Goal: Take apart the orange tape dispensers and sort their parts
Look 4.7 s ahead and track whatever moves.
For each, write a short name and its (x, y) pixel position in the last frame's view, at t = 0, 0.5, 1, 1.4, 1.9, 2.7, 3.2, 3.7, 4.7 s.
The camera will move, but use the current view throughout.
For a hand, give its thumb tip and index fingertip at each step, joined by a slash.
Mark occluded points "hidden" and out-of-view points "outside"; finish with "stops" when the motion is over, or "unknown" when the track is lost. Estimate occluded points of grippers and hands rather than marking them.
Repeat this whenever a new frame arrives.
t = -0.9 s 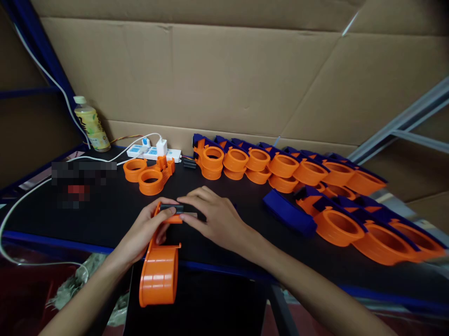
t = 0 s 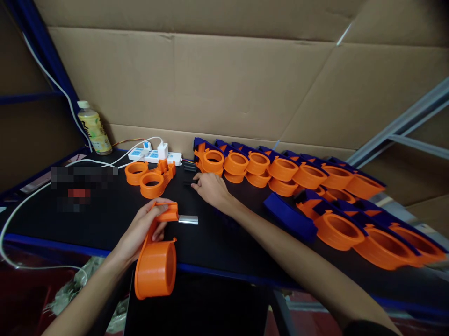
orange tape dispenser: (156, 254) (158, 247) (153, 226) (164, 183) (182, 167) (185, 173) stops
orange tape dispenser: (211, 158) (211, 158) (211, 158) (211, 158) (211, 158) (211, 158) (210, 158) (212, 155) (205, 250)
bunch of black rollers: (189, 166) (187, 164) (187, 165) (187, 191) (188, 194) (188, 198) (191, 198) (189, 194) (187, 196)
left hand: (168, 204)/(173, 201) (161, 198)/(167, 197) (146, 192)/(150, 189) (165, 153)/(170, 150) (189, 142)/(187, 141) (188, 156)/(188, 154) (193, 201)/(198, 196) (187, 201)/(194, 202) (197, 211)/(198, 202)
right hand: (194, 185)/(195, 180) (186, 175)/(183, 162) (183, 176)/(183, 162) (182, 195)/(179, 179) (186, 203)/(181, 186) (195, 182)/(193, 178) (217, 166)/(215, 163) (218, 164)/(217, 160) (213, 221)/(207, 211)

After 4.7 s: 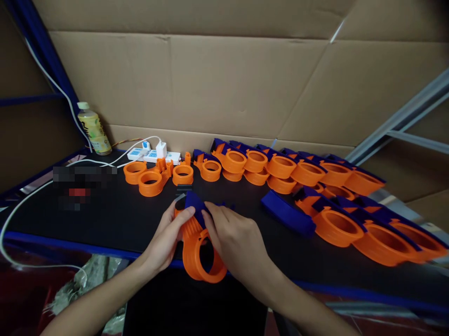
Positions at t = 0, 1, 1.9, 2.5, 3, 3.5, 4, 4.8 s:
orange tape dispenser: (201, 245) (191, 262) (211, 279) (186, 282) (186, 294) (178, 298) (179, 296) (186, 285)
small blue end cap: (194, 203) (193, 210) (211, 219) (236, 214) hidden hidden hidden hidden
serrated metal blade: hidden hidden (195, 216) (190, 216) (199, 230) (185, 216) (182, 216) hidden
black roller: hidden hidden (198, 222) (192, 224) (199, 239) (204, 252) (202, 248) (193, 199)
left hand: (193, 207)/(194, 199) (180, 205)/(200, 209) (197, 219)/(201, 226) (195, 223)/(201, 219) (207, 242)/(210, 235) (210, 263)/(217, 252) (208, 256)/(214, 247) (203, 233)/(206, 226)
right hand: (209, 216)/(203, 207) (282, 189)/(278, 185) (228, 225)/(219, 207) (249, 220)/(241, 210) (218, 234)/(210, 230) (193, 215)/(193, 218) (191, 220)/(193, 223) (198, 202)/(196, 195)

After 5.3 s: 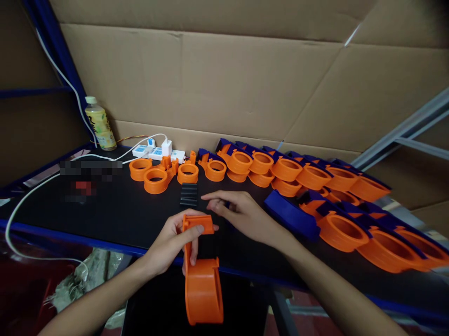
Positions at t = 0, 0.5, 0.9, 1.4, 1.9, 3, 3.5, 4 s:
orange tape dispenser: (202, 277) (204, 179) (187, 154) stops
orange tape dispenser: (239, 161) (239, 161) (239, 161) (236, 158) (231, 155) (216, 286) (221, 286) (207, 275)
small blue end cap: hidden hidden hidden hidden hidden (200, 226) (205, 227) (190, 217)
left hand: (203, 224)/(208, 218) (172, 201)/(165, 180) (185, 211)/(186, 201) (186, 211)/(192, 208) (187, 212)/(192, 202) (201, 232)/(204, 220) (201, 234)/(206, 223) (183, 213)/(200, 204)
right hand: (210, 203)/(202, 197) (201, 185)/(209, 170) (170, 147)/(187, 142) (219, 154)/(227, 147) (228, 159)/(227, 148) (221, 242)/(212, 239) (228, 234)/(221, 240) (286, 190)/(279, 184)

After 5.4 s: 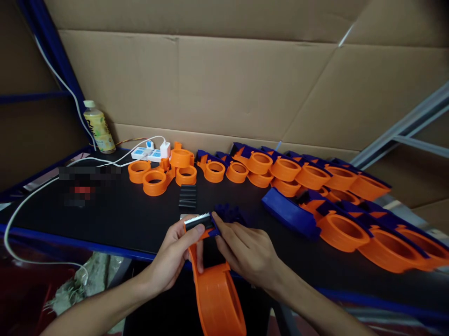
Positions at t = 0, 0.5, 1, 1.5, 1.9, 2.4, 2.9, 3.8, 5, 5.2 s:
orange tape dispenser: (215, 289) (190, 293) (191, 296) (162, 263) (174, 270) (164, 255) (171, 257) (187, 146) (203, 158) (198, 158)
small blue end cap: (213, 223) (228, 214) hidden hidden hidden hidden hidden hidden hidden hidden
serrated metal blade: (197, 217) (198, 223) (198, 232) (188, 217) hidden hidden hidden hidden hidden hidden
black roller: (199, 224) (199, 230) (199, 241) (166, 206) (180, 214) (195, 208) (189, 210) (190, 210) hidden hidden
left hand: (201, 223)/(204, 229) (204, 231)/(210, 224) (209, 241)/(211, 239) (171, 207)/(177, 204) (185, 214)/(190, 210) (169, 203)/(175, 203) (171, 202)/(178, 200) (171, 205)/(176, 203) (196, 169)/(204, 147) (189, 167)/(196, 157)
right hand: (225, 230)/(217, 214) (236, 217)/(229, 207) (209, 232)/(205, 234) (195, 218)/(191, 220) (194, 216)/(186, 205) (200, 211)/(197, 204) (196, 215)/(191, 206) (184, 136)/(193, 136) (211, 147)/(206, 144) (222, 162)/(216, 159)

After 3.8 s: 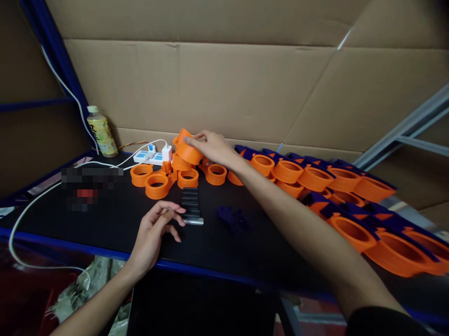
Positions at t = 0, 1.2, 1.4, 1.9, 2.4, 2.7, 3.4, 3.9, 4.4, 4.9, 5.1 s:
orange tape dispenser: (188, 149) (204, 161) (199, 161) (211, 169) (215, 174) (214, 177) (212, 176) stops
orange tape dispenser: (215, 173) (215, 173) (217, 173) (235, 138) (254, 135) (246, 141) (242, 146) (213, 194) (212, 235) (195, 224) (199, 222)
blue plastic cover: hidden hidden hidden (237, 122) (261, 115) (251, 123) (247, 128) (229, 175) (265, 184) (287, 190) (293, 202)
small blue end cap: hidden hidden hidden (224, 115) (244, 104) (236, 113) (231, 119) (209, 155) (206, 186) (190, 181) (189, 181)
left hand: (174, 209)/(178, 206) (198, 172)/(205, 150) (191, 170)/(197, 160) (198, 172)/(207, 164) (224, 185)/(214, 170) (218, 183)/(215, 172) (215, 179)/(216, 168) (203, 157)/(213, 160) (211, 187)/(215, 188) (188, 177)/(200, 181) (179, 175)/(199, 180)
right hand: (185, 139)/(194, 139) (212, 150)/(207, 147) (223, 165)/(218, 162) (239, 155)/(239, 151) (259, 155)/(261, 151) (253, 160)/(253, 155) (250, 163)/(249, 156) (221, 212)/(221, 202) (222, 201)/(221, 203) (286, 181)/(283, 172) (292, 190)/(292, 185)

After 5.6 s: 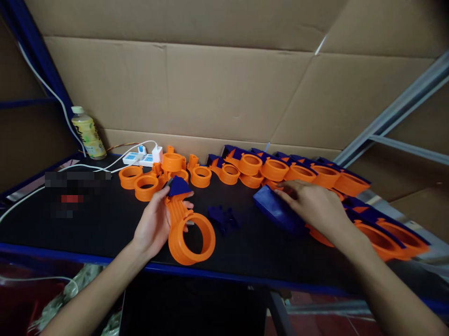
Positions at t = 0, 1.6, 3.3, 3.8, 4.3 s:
orange tape dispenser: (189, 229) (194, 256) (150, 235) (161, 244) hidden
small blue end cap: (179, 187) (215, 202) hidden hidden hidden
serrated metal blade: hidden (183, 192) (180, 223) stops
black roller: hidden (186, 198) (150, 187) (164, 195) hidden
left hand: (170, 187)/(184, 185) (185, 196)/(191, 201) (150, 186)/(158, 185) (164, 194)/(167, 195) unknown
right hand: (277, 190)/(279, 189) (226, 200)/(218, 193) (184, 225)/(183, 224) (188, 212)/(187, 209) (191, 225)/(193, 226)

